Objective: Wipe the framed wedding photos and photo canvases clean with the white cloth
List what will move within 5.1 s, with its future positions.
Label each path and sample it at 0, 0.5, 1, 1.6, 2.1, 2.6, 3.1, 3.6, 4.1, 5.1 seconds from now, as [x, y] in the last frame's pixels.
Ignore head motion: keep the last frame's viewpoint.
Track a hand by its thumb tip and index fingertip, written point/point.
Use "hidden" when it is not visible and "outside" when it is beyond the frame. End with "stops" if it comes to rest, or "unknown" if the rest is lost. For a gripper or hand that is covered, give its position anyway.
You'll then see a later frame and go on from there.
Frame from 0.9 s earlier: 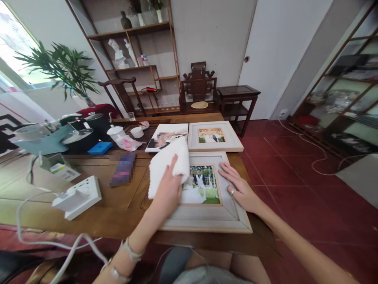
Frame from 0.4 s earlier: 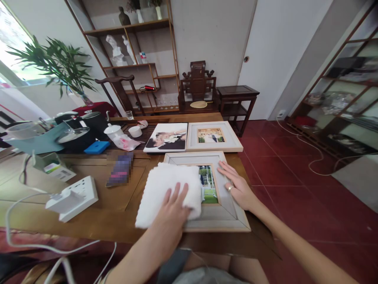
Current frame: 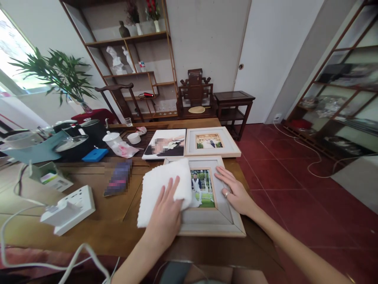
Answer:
white cloth: [165, 190] [167, 187] [163, 185] [179, 217] [183, 170] [190, 205] [204, 161] [184, 185] [190, 201] [157, 191]
left hand: [172, 207]/[182, 206] [170, 205]/[183, 202] [169, 200]/[181, 197] [195, 234]/[198, 237] [192, 186]/[200, 180] [206, 224]/[212, 217] [210, 174]/[219, 172] [197, 203]/[203, 199] [206, 222]/[212, 222] [162, 212]/[173, 211]

